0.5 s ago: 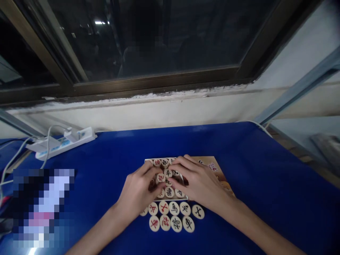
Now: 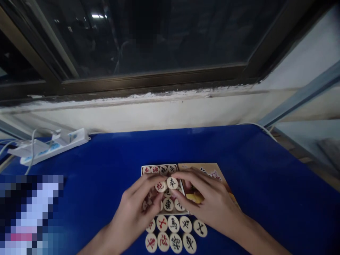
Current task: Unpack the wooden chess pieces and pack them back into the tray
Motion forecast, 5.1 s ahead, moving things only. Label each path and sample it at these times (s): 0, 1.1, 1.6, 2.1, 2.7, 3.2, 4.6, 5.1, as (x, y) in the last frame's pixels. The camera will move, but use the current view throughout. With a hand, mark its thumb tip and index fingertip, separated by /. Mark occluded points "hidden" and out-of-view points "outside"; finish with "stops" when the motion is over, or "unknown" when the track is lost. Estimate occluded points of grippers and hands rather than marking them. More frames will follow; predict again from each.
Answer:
wooden chess piece with red cannon character: (161, 186) (118, 242) (128, 240) (136, 239) stops
wooden chess piece with black soldier character: (172, 183) (230, 225) (215, 237) (204, 247) stops
wooden chess piece with red chariot character: (147, 171) (147, 171) (147, 171) (147, 171) (148, 175) (153, 176) hidden outside
wooden chess piece with black soldier character: (173, 169) (173, 169) (173, 169) (173, 169) (173, 171) (174, 176) hidden outside
left hand: (161, 194)/(170, 181) (118, 236)/(112, 227) unknown
right hand: (179, 187)/(173, 180) (230, 228)/(226, 211) unknown

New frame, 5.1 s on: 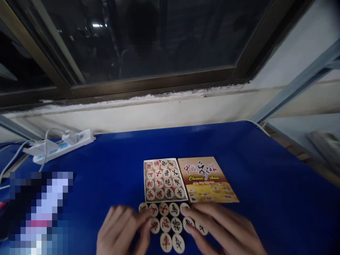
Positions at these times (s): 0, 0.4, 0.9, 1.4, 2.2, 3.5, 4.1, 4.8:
wooden chess piece with red general character: (157, 164) (155, 165) (155, 167) (157, 170) (157, 176) (161, 174) stops
wooden chess piece with black cannon character: (164, 164) (164, 164) (163, 163) (165, 166) (165, 175) (170, 171) (169, 173) (172, 175)
left hand: (144, 204)/(152, 200) (154, 167)/(153, 165) (153, 172)/(153, 165) (154, 174)/(157, 166) (156, 178)/(159, 169) (161, 176)/(164, 165) (160, 175)/(161, 167) (158, 177)/(157, 168)
right hand: (190, 211)/(176, 202) (170, 174)/(165, 168) (170, 170)/(166, 168) (170, 173)/(161, 171) (171, 177)/(162, 172) (172, 173)/(171, 167) (171, 177)/(170, 170) (175, 178)/(173, 169)

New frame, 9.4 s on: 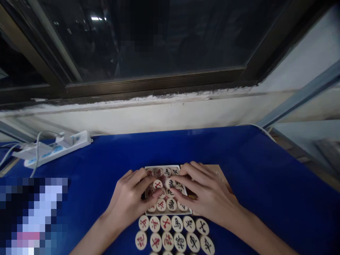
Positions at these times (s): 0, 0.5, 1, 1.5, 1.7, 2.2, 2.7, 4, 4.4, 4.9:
wooden chess piece with red advisor character: (158, 185) (159, 189) (161, 186) (162, 187) (161, 188) (162, 190) (161, 191) (166, 223) stops
wooden chess piece with black elephant character: (171, 183) (170, 190) (172, 189) (175, 191) (173, 191) (174, 191) (173, 193) (179, 224) stops
left hand: (161, 186)/(159, 181) (163, 196)/(162, 184) (161, 192)/(165, 180) (165, 198)/(166, 183) (166, 200)/(165, 184) (167, 200)/(164, 186) (168, 200)/(159, 189) (171, 239)/(168, 216) (155, 181)/(158, 182) (154, 176)/(157, 172)
right hand: (175, 184)/(171, 181) (170, 193)/(172, 188) (173, 192)/(170, 184) (173, 195)/(174, 188) (174, 197)/(173, 189) (174, 197)/(174, 187) (174, 199)/(173, 188) (183, 229)/(176, 219) (175, 177)/(170, 174) (172, 175)/(169, 171)

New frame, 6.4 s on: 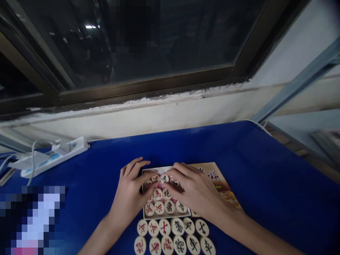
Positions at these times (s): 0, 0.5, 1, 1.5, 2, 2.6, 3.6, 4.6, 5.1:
wooden chess piece with red horse character: (156, 178) (155, 186) (155, 190) (155, 195) (158, 195) (159, 189) (158, 192) (141, 250) (153, 236)
wooden chess piece with black horse character: (165, 178) (166, 185) (167, 186) (167, 191) (170, 193) (169, 187) (169, 187) (207, 235) (190, 230)
left hand: (153, 181)/(157, 175) (154, 189)/(157, 181) (154, 196)/(159, 186) (155, 200)/(158, 190) (161, 203)/(158, 191) (161, 198)/(160, 182) (163, 201)/(160, 187) outside/(139, 239) (149, 246)/(153, 228)
right hand: (166, 178)/(169, 180) (171, 188)/(166, 184) (173, 191)/(166, 181) (169, 198)/(165, 187) (170, 201)/(166, 189) (175, 191)/(165, 181) (174, 192)/(162, 179) (218, 246)/(209, 228) (203, 242)/(191, 226)

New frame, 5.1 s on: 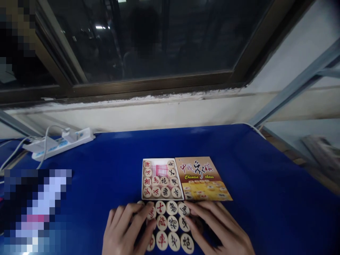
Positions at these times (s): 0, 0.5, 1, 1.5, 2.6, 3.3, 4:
wooden chess piece with red elephant character: (147, 164) (147, 164) (147, 164) (145, 164) (150, 166) (156, 171) (156, 168)
wooden chess piece with black soldier character: (171, 164) (171, 164) (170, 163) (172, 163) (163, 167) stops
left hand: (147, 217)/(152, 205) (141, 193)/(149, 192) (142, 159)/(144, 164) (146, 165)/(145, 169) (150, 162)/(152, 161) (155, 171)/(156, 166) (154, 172)/(155, 164)
right hand: (194, 219)/(185, 205) (195, 193)/(186, 193) (174, 161)/(172, 167) (175, 163)/(173, 170) (168, 166)/(162, 163) (165, 168)/(163, 167) (171, 169)/(164, 163)

